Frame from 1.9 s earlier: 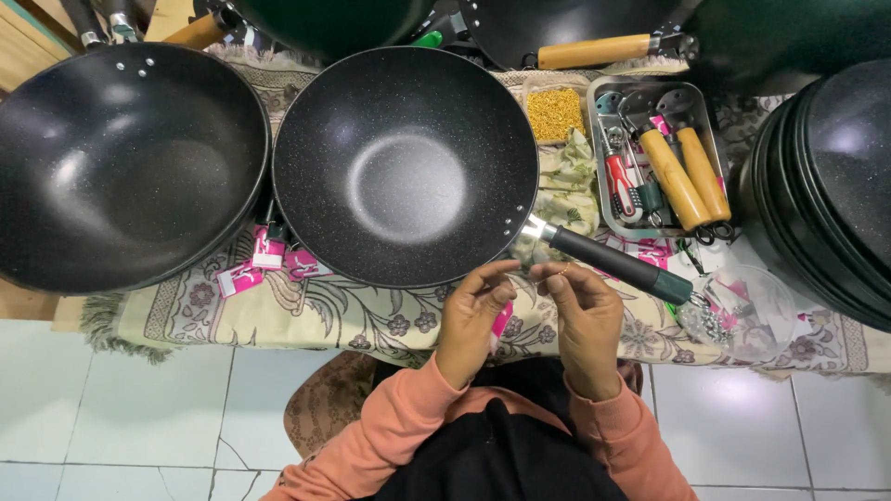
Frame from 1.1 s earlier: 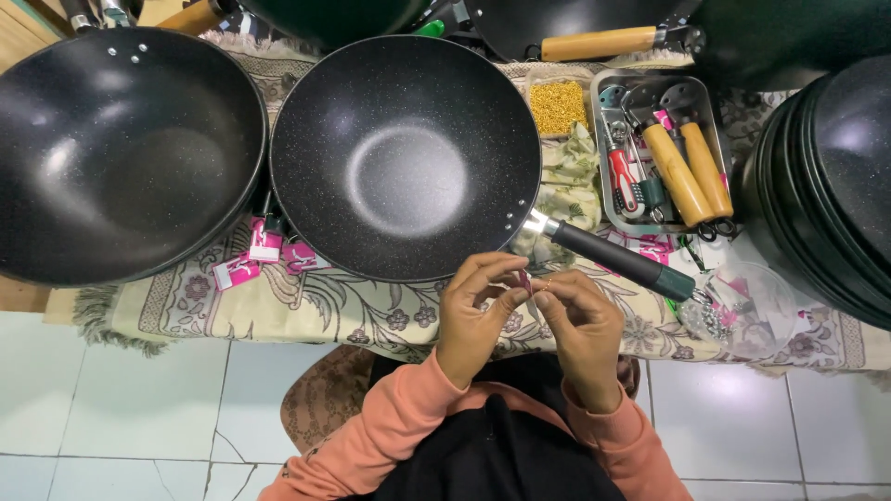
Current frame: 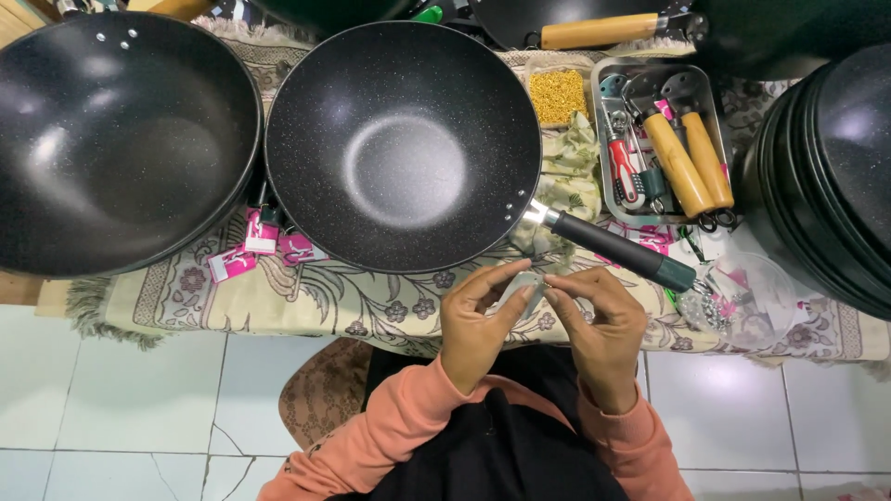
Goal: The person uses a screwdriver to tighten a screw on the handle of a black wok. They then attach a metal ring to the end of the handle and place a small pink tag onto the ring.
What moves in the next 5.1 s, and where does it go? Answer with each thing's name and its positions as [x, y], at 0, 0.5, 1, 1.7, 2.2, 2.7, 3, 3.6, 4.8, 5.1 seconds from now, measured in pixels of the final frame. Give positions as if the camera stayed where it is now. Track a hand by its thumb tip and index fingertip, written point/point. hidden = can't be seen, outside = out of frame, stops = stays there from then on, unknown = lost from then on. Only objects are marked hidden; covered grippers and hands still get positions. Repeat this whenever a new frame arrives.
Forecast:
small pink and white tag: [517, 292] [522, 294] [520, 293] [518, 294] [521, 301] [533, 310] [531, 323] [528, 325] hidden hidden
tiny gold pin fastener: [542, 280] [541, 280] [539, 280] [536, 281] [534, 281] [538, 287] [539, 299] [541, 302] [552, 295] [555, 295]
left hand: [536, 292]/[529, 263] [535, 290]/[528, 261] [536, 291]/[529, 265] [532, 289]/[528, 266] [519, 289]/[532, 273] [522, 290]/[531, 278] [535, 302]/[534, 283] [539, 302]/[537, 285] [536, 285]/[550, 284] [534, 282]/[546, 279]
right hand: [540, 291]/[546, 278] [538, 287]/[546, 276] [536, 283]/[544, 279] [534, 281]/[543, 279] [535, 281]/[538, 280] [539, 292]/[543, 291] [539, 303]/[546, 296] [539, 307]/[545, 306] [556, 301]/[564, 291] [563, 299]/[561, 294]

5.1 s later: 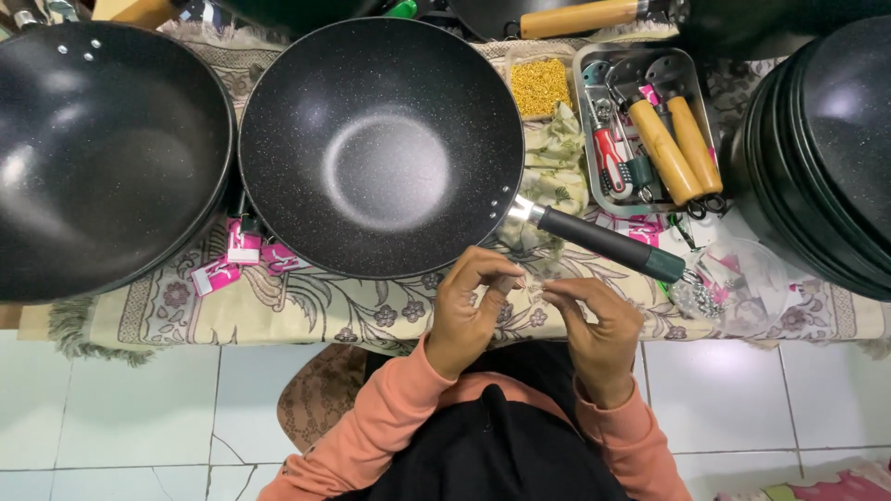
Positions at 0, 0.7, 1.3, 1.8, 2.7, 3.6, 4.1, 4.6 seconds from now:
black speckled wok with black and green handle: [381, 149] [381, 149] [381, 149] [381, 149] [381, 149] [390, 136] [395, 130] [403, 130]
small pink and white tag: hidden hidden hidden [594, 327] [626, 302] [599, 325] [603, 346] [634, 374]
tiny gold pin fastener: [536, 287] hidden hidden hidden [656, 291] [639, 316] [628, 331] [663, 337]
left hand: [514, 275]/[525, 271] [558, 300]/[566, 294] [576, 303]/[583, 283] [616, 313]/[613, 290] [639, 284]/[637, 264] [577, 306]/[582, 295] [605, 335]/[614, 321] [646, 347]/[648, 336]
right hand: [545, 290]/[543, 286] [550, 303]/[551, 298] [577, 299]/[575, 293] [615, 297]/[614, 292] [675, 286]/[737, 260] [635, 339]/[665, 315] [641, 342]/[696, 322] [667, 348]/[695, 344]

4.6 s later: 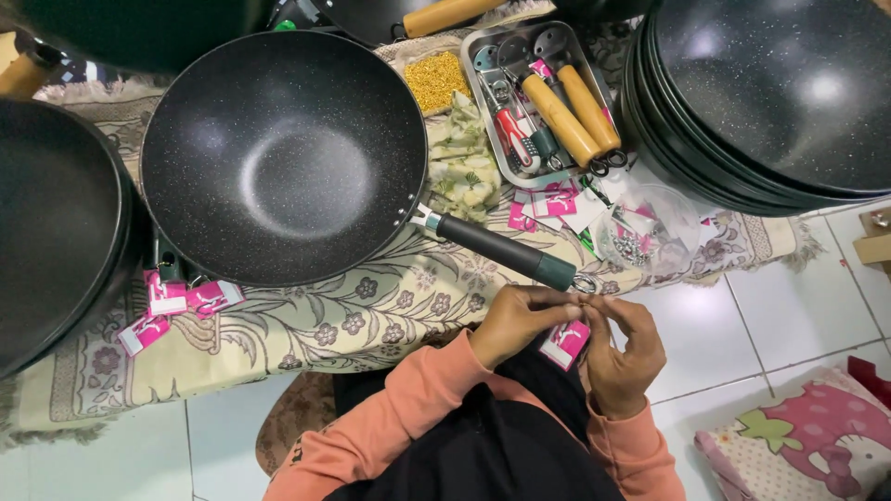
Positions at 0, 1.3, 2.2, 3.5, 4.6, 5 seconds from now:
small pink and white tag: [565, 342] [573, 331] [564, 338] [566, 341] [567, 307] [572, 317]
left hand: [572, 315]/[575, 304] [572, 292]/[571, 292] [576, 295]/[576, 293] [573, 301]/[574, 293] [575, 293]/[575, 271] [575, 286]/[587, 253]
right hand: [587, 311]/[607, 302] [591, 289]/[582, 273] [573, 290]/[573, 277] [578, 291]/[580, 286] [591, 291]/[595, 288] [580, 286]/[582, 283]

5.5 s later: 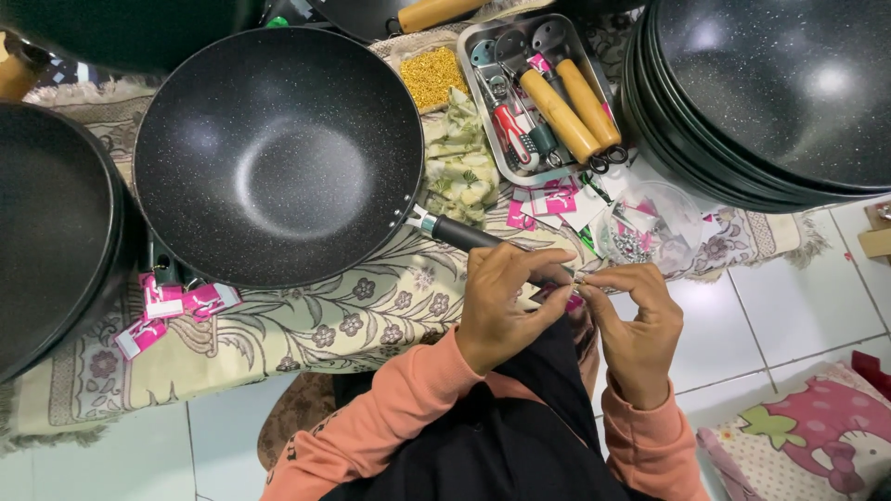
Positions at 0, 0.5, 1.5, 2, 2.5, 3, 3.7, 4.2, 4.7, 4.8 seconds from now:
small pink and white tag: [572, 303] [566, 301] [553, 295] hidden hidden hidden hidden hidden hidden hidden
right hand: [581, 283]/[586, 278] [572, 282]/[576, 279] [572, 282]/[578, 280] [573, 281]/[578, 281] [575, 279]/[578, 280] [570, 279]/[575, 279] stops

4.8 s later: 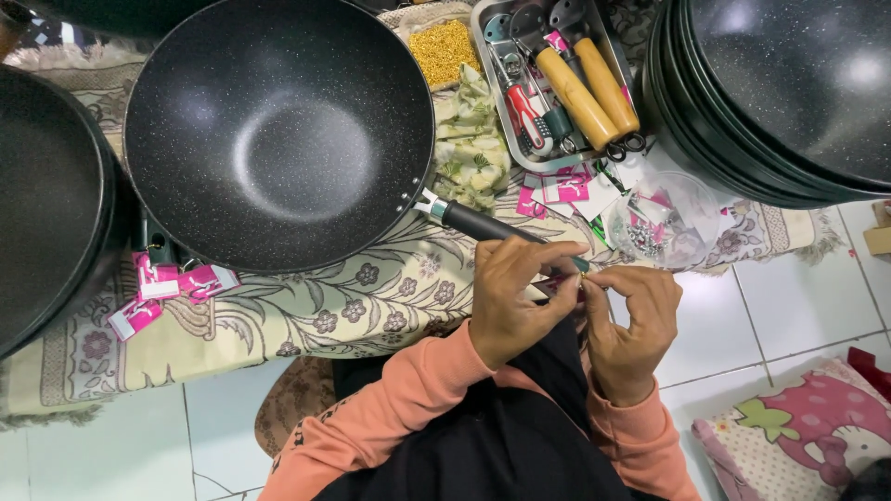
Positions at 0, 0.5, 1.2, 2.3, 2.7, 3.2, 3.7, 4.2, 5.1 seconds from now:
left hand: [584, 276]/[584, 246] [583, 274]/[586, 248] [575, 270]/[579, 249] [583, 277]/[577, 251] [584, 279]/[577, 254] [585, 284]/[580, 264] [584, 286]/[581, 267] [589, 290]/[583, 263] [564, 281]/[566, 266]
right hand: [582, 273]/[588, 275] [585, 273]/[590, 276] [576, 274]/[588, 279] [585, 277]/[590, 273] [594, 279]/[590, 275] [593, 283]/[589, 281] [593, 282]/[590, 280] [600, 280]/[593, 277] [607, 278]/[598, 273]

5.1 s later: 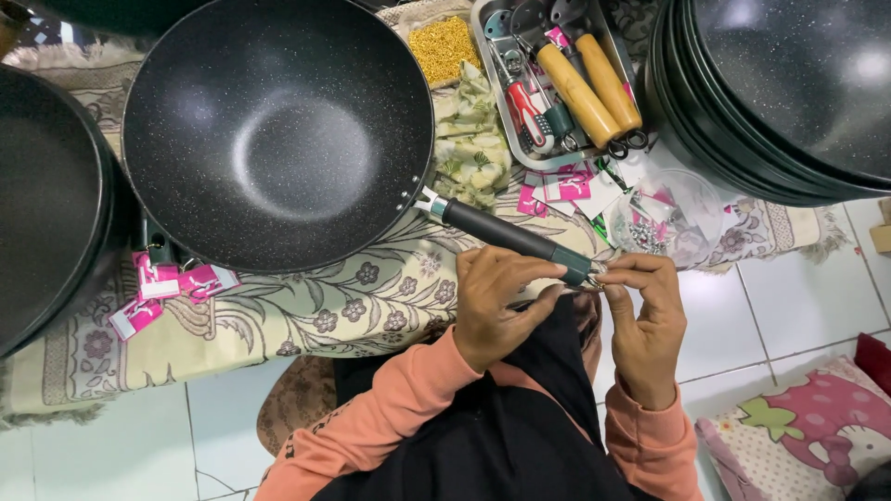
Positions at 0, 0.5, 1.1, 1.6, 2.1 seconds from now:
black speckled wok with black and green handle: [278, 134] [277, 135] [277, 133] [296, 129] [316, 166]
tiny gold pin fastener: [596, 284] [596, 287] [527, 384] [362, 473] hidden
left hand: [562, 282]/[564, 267] [514, 278]/[515, 270] [446, 297]/[398, 262] [373, 310]/[348, 296] [244, 361]/[208, 333]
right hand: [606, 279]/[597, 274] [626, 256]/[591, 242] [508, 323]/[489, 295] [449, 230]/[455, 177] [439, 165]/[432, 149]

